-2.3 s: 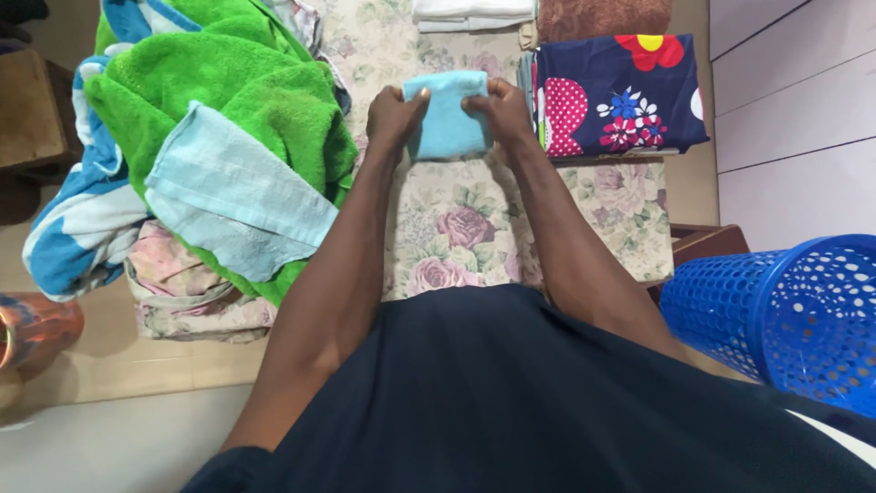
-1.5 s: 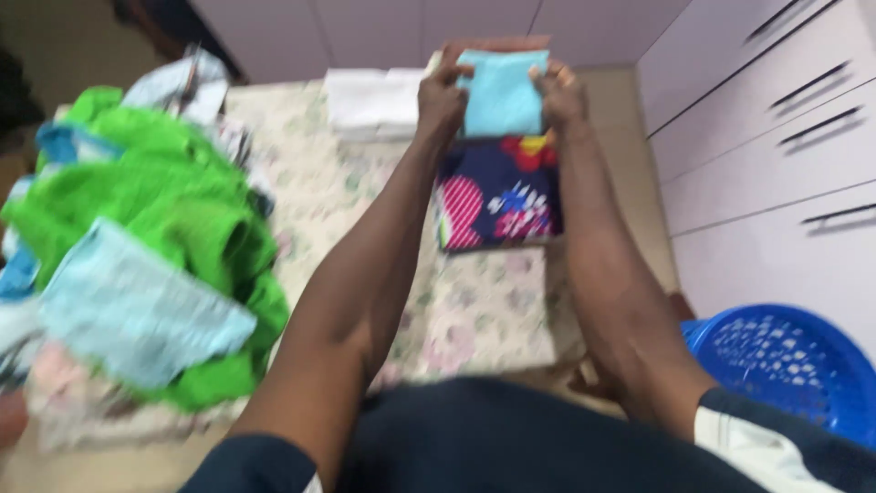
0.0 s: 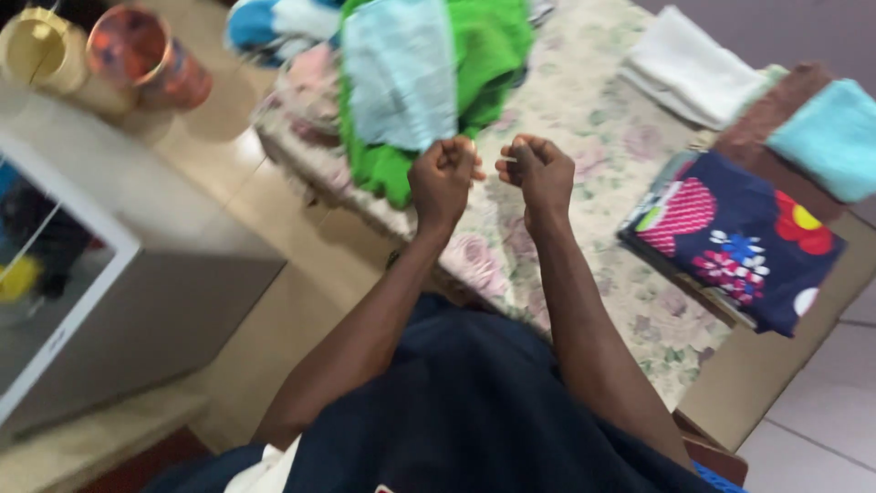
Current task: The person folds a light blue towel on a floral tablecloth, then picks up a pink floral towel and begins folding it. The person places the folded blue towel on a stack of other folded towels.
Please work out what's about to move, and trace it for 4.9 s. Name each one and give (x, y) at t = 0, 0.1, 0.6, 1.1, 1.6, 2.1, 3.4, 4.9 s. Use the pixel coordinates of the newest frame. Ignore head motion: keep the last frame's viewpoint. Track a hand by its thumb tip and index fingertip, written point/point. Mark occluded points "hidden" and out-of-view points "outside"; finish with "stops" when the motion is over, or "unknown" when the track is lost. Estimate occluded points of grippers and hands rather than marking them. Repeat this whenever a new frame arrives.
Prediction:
thin pale blue towel: (400, 71) (400, 71) (424, 104) (509, 233) (591, 136) (556, 161) (532, 194) (544, 180)
left hand: (469, 147)/(468, 147) (421, 137)/(416, 136) (377, 135)/(369, 128) (467, 225)/(475, 224) (506, 97)/(520, 60) (491, 178)/(481, 161) (486, 212)/(487, 194) (495, 167)/(489, 141)
right hand: (518, 142)/(515, 139) (474, 140)/(478, 132) (462, 138)/(456, 148) (527, 259)/(528, 261) (667, 193)/(641, 169) (585, 222)/(575, 229) (538, 250)/(540, 243) (572, 222)/(596, 218)

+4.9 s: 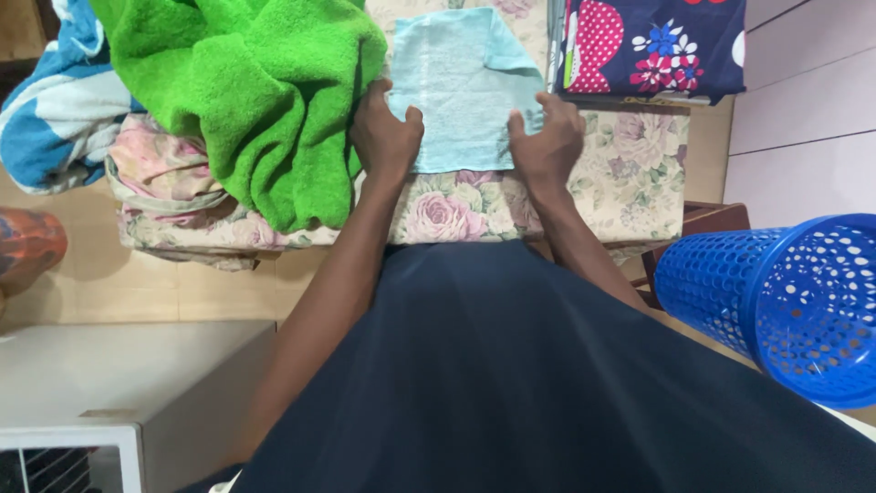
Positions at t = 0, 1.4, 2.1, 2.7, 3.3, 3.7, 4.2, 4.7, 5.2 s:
thin pale blue towel: (463, 93) (455, 126) (456, 128) (459, 146) (463, 148) (466, 153) (462, 155) (457, 119) (456, 127)
left hand: (409, 112)/(385, 87) (384, 30)/(371, 29) (413, 142)/(381, 139) (409, 180)/(398, 181) (403, 191)/(393, 194) (425, 184)/(397, 174) (408, 96)/(381, 82) (397, 54)/(384, 60) (397, 62)/(384, 61)
right hand: (517, 120)/(538, 102) (572, 58)/(562, 64) (509, 135)/(527, 127) (512, 170)/(513, 170) (513, 198)/(520, 191) (533, 162)/(544, 166) (516, 115)/(532, 115) (522, 71)/(539, 55) (513, 68)/(519, 65)

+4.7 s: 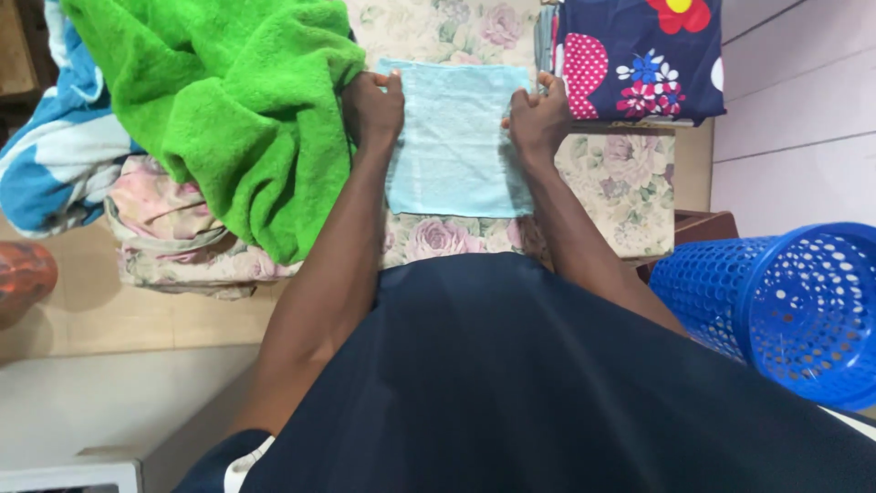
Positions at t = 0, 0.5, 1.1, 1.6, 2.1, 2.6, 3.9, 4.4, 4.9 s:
thin pale blue towel: (457, 138) (456, 145) (460, 110) (461, 133) (460, 140) (467, 143) (475, 111) (474, 109) (470, 105)
left hand: (397, 77)/(383, 82) (395, 83)/(382, 81) (427, 118)/(409, 87) (410, 201)/(398, 188) (404, 193)/(383, 177) (432, 192)/(425, 172) (470, 97)/(461, 82) (457, 70)/(442, 66) (442, 45)/(425, 51)
right hand: (521, 92)/(538, 75) (511, 88)/(517, 84) (503, 104)/(509, 96) (516, 187)/(544, 168) (522, 182)/(538, 181) (515, 181)/(519, 158) (490, 92)/(496, 76) (489, 51)/(508, 49) (495, 34)/(514, 46)

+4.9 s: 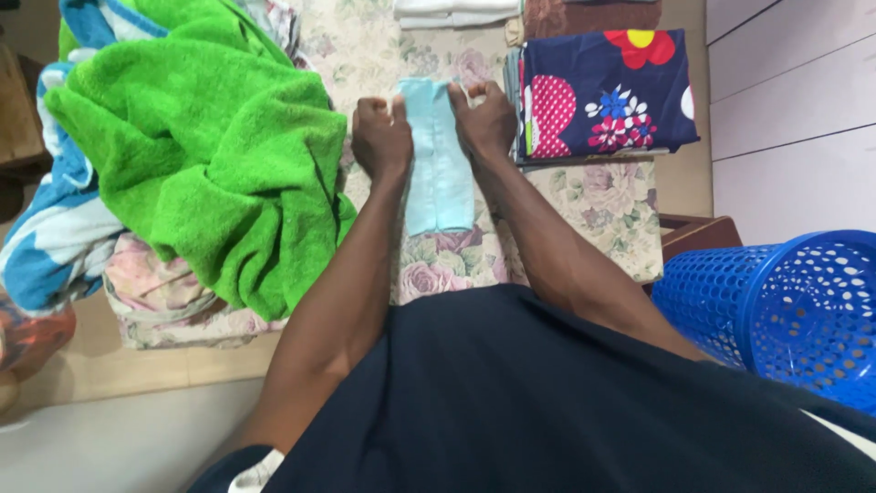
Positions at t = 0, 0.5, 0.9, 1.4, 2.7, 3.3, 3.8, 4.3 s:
left hand: (403, 104)/(387, 110) (409, 99)/(391, 88) (404, 88)/(388, 82) (432, 167)/(416, 135) (427, 174)/(419, 134) (414, 138)/(410, 109) (430, 161)/(418, 122) (432, 209)/(420, 174)
right hand: (454, 89)/(474, 97) (444, 78)/(454, 77) (450, 86)/(464, 82) (442, 146)/(445, 128) (431, 175)/(431, 144) (441, 133)/(438, 105) (434, 134)/(434, 98) (446, 198)/(445, 165)

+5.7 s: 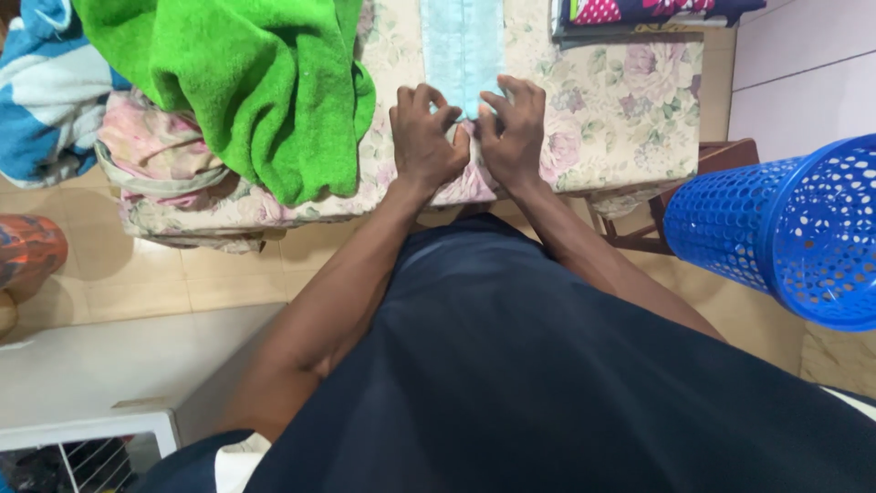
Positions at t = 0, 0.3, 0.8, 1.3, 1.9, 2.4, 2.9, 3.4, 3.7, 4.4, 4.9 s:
thin pale blue towel: (463, 49) (462, 44) (469, 29) (464, 20) outside stops
left hand: (459, 128)/(456, 119) (443, 98)/(414, 78) (445, 101)/(417, 82) (449, 97)/(448, 74) outside (444, 9)/(428, 7) (432, 23)/(416, 14) (437, 28)/(425, 16) (450, 17)/(444, 3) (447, 13)/outside (434, 7)/outside
right hand: (482, 115)/(487, 100) (492, 96)/(517, 80) (499, 91)/(521, 74) (501, 78)/(506, 62) (505, 12)/(509, 8) (503, 18)/(506, 13) (504, 19)/(505, 42) (497, 25)/(507, 26) (499, 30)/(505, 21) (501, 15)/(500, 31) (501, 19)/(513, 21)

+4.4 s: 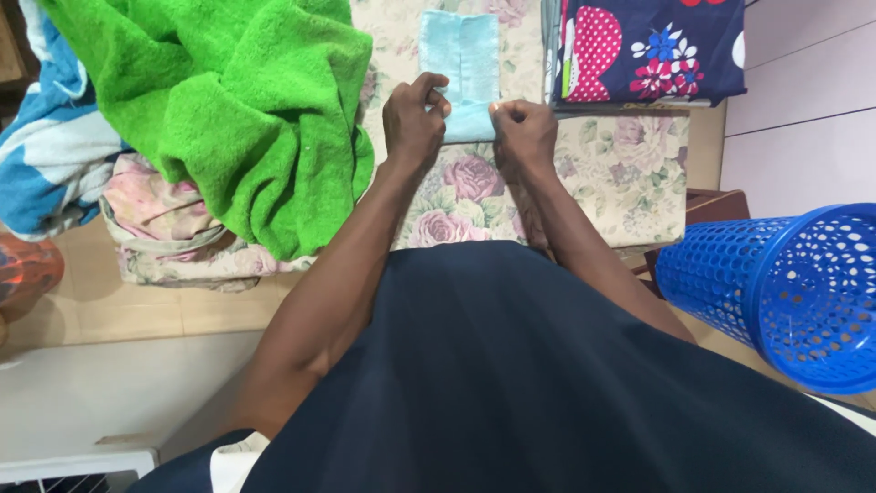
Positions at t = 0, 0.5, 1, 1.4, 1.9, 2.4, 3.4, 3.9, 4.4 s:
thin pale blue towel: (461, 78) (461, 78) (465, 78) (469, 81) (464, 87) (466, 84) (455, 110) stops
left hand: (443, 101)/(447, 80) (431, 96)/(408, 83) (436, 90)/(416, 84) (444, 26)/(422, 2) (442, 27)/(425, 17) (442, 26)/(438, 14) (426, 96)/(415, 75) (430, 87)/(417, 70) (426, 102)/(424, 76)
right hand: (496, 103)/(495, 115) (496, 106)/(509, 105) (501, 88)/(511, 88) (508, 16)/(527, 4) (489, 19)/(499, 23) (488, 31)/(494, 21) (481, 92)/(500, 88) (485, 88)/(498, 79) (478, 84)/(494, 87)

